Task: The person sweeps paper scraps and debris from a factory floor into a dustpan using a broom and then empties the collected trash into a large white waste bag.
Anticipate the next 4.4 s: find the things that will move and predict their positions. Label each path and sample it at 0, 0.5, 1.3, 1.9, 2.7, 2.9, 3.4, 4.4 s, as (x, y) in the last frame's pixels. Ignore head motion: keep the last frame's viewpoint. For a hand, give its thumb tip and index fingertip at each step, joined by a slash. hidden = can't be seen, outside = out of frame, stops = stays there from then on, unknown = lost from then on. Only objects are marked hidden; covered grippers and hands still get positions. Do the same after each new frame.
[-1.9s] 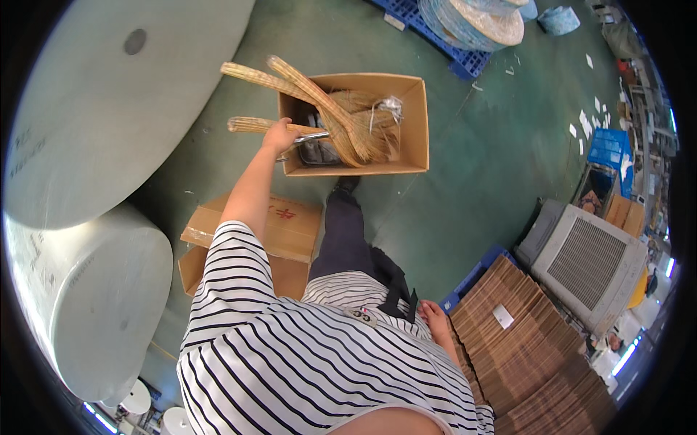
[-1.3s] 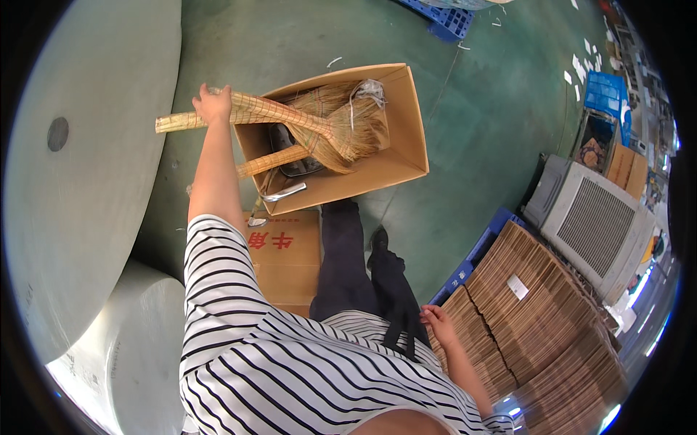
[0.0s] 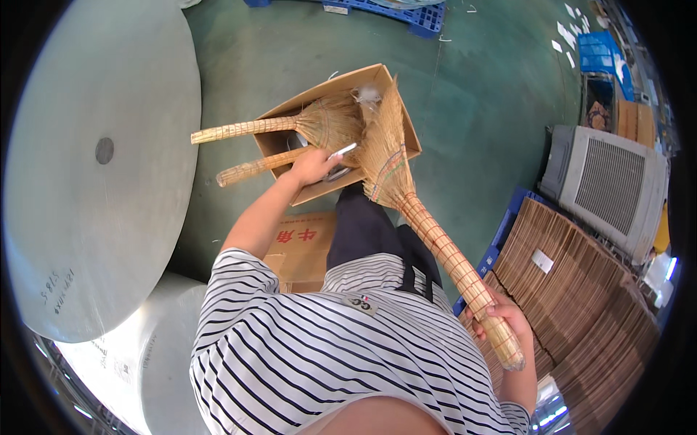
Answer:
straw broom: (419, 220) (457, 223) (466, 240) (508, 234) (556, 124) (566, 84) (587, 22) outside
long-handled metal dustpan: (316, 163) (331, 170) (253, 255) (454, 177) outside outside outside hidden
left hand: (337, 162)/(324, 168) (375, 127)/(349, 141) (259, 177)/(226, 224) unknown
right hand: (492, 306)/(473, 280) (503, 321)/(488, 296) (491, 322)/(486, 292) (512, 287)/(505, 270) (562, 146)/(551, 150) (572, 98)/(564, 101) (592, 26)/(587, 27) outside

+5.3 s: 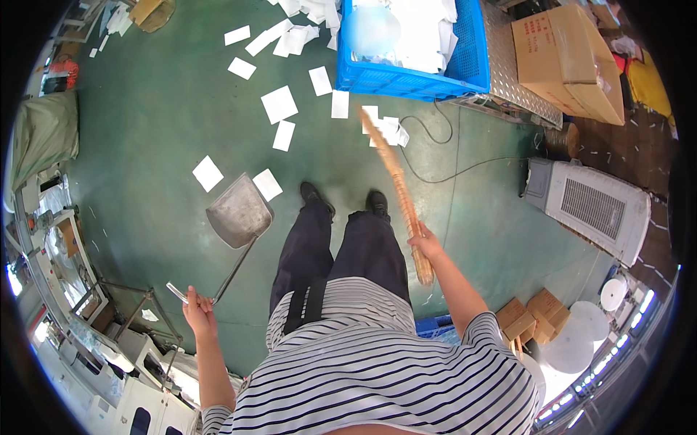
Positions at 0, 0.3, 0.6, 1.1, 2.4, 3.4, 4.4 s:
straw broom: (399, 183) (400, 164) (338, 169) (420, 179) (287, 138) outside outside
long-handled metal dustpan: (241, 214) (240, 210) (246, 216) (253, 219) (231, 213) (186, 101) (155, 39)
pile of white paper scraps: (300, 87) (300, 87) (274, 105) (268, 96) (268, 96) outside outside
left hand: (188, 288)/(195, 303) (183, 291)/(191, 307) (188, 291)/(194, 306) (189, 289)/(195, 303) (194, 285)/(200, 295) (112, 196)/(118, 204) (101, 84)/(99, 91)
right hand: (410, 237)/(420, 218) (390, 192)/(392, 191) (352, 223)/(364, 201) (407, 207)/(416, 204) (296, 163)/(298, 170) (282, 6)/(286, 11) (250, 6)/(258, 11)

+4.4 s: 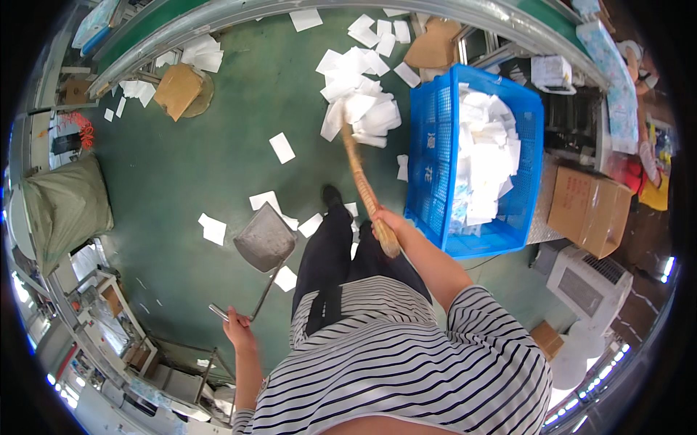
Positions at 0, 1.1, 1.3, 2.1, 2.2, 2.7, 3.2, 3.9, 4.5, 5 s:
straw broom: (360, 177) (404, 75) (413, 38) (383, 68) (370, 81) (327, 173) (362, 106) (364, 93) (333, 31) (327, 0)
long-handled metal dustpan: (266, 241) (274, 195) (278, 179) (315, 168) (314, 175) (320, 242) (334, 249) (312, 198) (316, 226) (348, 212)
pile of white paper scraps: (357, 103) (328, 84) (328, 84) (332, 91) (333, 93) (285, 205) stops
left hand: (230, 308)/(236, 319) (247, 270)/(256, 282) (272, 270)/(284, 279) (318, 271)/(330, 277) (323, 282)/(335, 287) (344, 322)/(354, 325) (345, 325)/(354, 328) (340, 304)/(350, 308) (357, 301)/(368, 301) (373, 309)/(378, 308)
right hand: (373, 217)/(374, 210) (436, 122)/(442, 104) (418, 48)/(422, 44) (403, 88)/(405, 89) (396, 107)/(397, 103) (376, 193)/(375, 177) (383, 126)/(387, 133) (380, 101)/(385, 109) (355, 39)/(360, 44) (335, 3)/(339, 5)

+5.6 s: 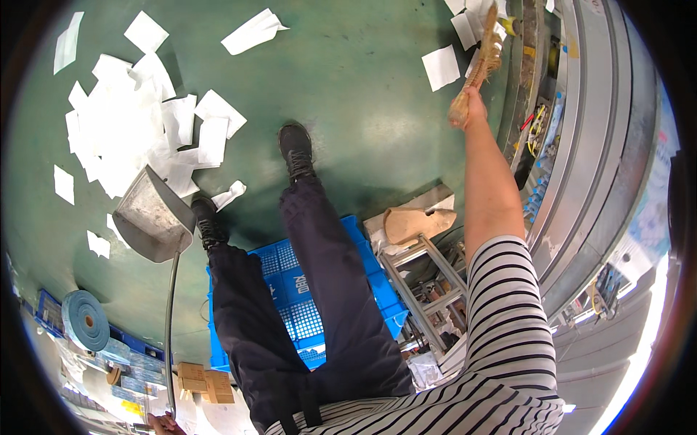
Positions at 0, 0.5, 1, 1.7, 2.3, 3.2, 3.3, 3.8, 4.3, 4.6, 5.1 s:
straw broom: (480, 67) (370, 128) (415, 99) (159, 272) (230, 305) outside hidden outside outside hidden outside
long-handled metal dustpan: (155, 220) (165, 256) (135, 290) (119, 326) (115, 346) hidden hidden hidden (42, 320) (34, 256) (31, 173)
pile of white paper scraps: (136, 128) (136, 128) (136, 128) (126, 132) (83, 174) stops
left hand: (147, 416)/(161, 428) (164, 411)/(175, 419) (162, 416)/(172, 420) (150, 417)/(158, 419) (132, 389)/(140, 393) unknown
right hand: (465, 90)/(466, 91) (363, 224)/(380, 202) (400, 223)/(422, 190) (204, 335)/(215, 302) (326, 396)/(348, 333) (511, 157)/(483, 44) (499, 86)/(466, 4) (466, 248)/(480, 131) (503, 60)/(467, 67) outside outside

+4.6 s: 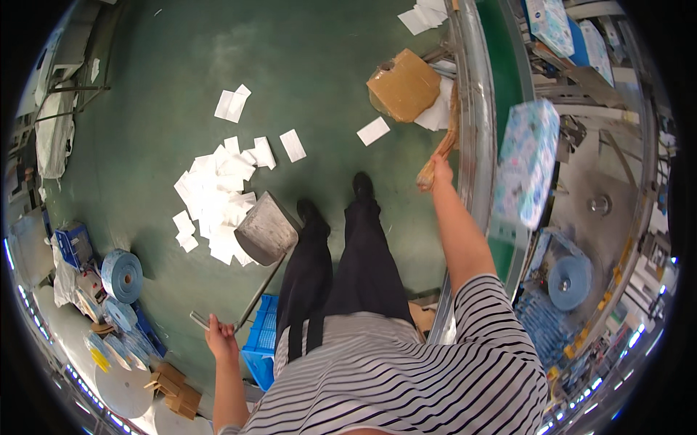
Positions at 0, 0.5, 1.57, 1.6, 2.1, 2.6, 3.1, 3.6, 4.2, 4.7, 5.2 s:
straw broom: (448, 139) (434, 158) (440, 171) (429, 166) (287, 211) (297, 151) outside outside outside (481, 0) outside
long-handled metal dustpan: (267, 233) (298, 217) (238, 252) (240, 251) (248, 246) (207, 247) (201, 78) outside outside outside outside
left hand: (207, 316)/(214, 327) (234, 321)/(242, 333) (203, 325)/(208, 333) (202, 326)/(207, 335) (202, 332)/(209, 341) (181, 276)/(187, 286) (134, 110)/(137, 122) outside unknown
right hand: (434, 157)/(434, 160) (426, 185)/(432, 189) (430, 199)/(438, 197) (422, 198)/(429, 198) (295, 249)/(307, 236) (335, 201)/(346, 170) (369, 30)/(376, 34) outside outside outside outside

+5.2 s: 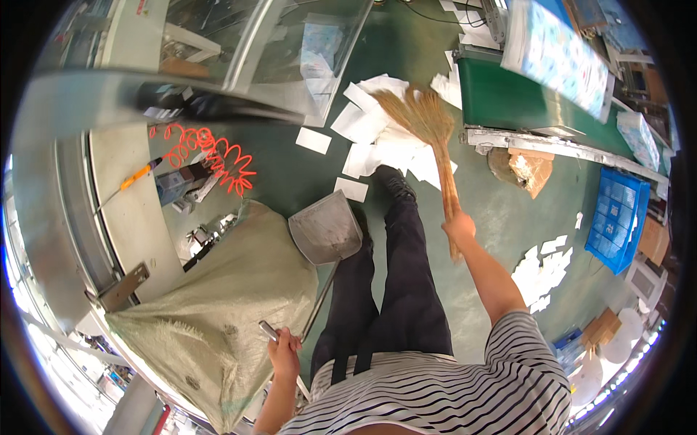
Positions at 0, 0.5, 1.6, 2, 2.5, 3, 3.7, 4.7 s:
straw broom: (440, 152) (361, 150) (447, 257) (416, 262) (516, 316) (458, 340) (466, 290) (443, 65)
long-handled metal dustpan: (326, 232) (317, 242) (331, 250) (353, 283) (399, 310) (435, 315) (333, 234) (317, 156)
pile of white paper scraps: (540, 272) (540, 272) (540, 272) (540, 272) (543, 319) (529, 277) stops
left hand: (285, 330)/(286, 341) (281, 337)/(282, 348) (255, 325)/(255, 336) (251, 369)/(254, 381) (300, 381)/(296, 393) (325, 385)/(316, 396) (290, 281)/(284, 290) (267, 240)/(262, 251)
right hand: (447, 226)/(457, 198) (416, 198)/(416, 187) (442, 329)/(452, 306) (423, 288)/(409, 289) (504, 336)/(498, 333) (455, 364)/(449, 361) (457, 351)/(442, 350) (425, 109)/(431, 109)

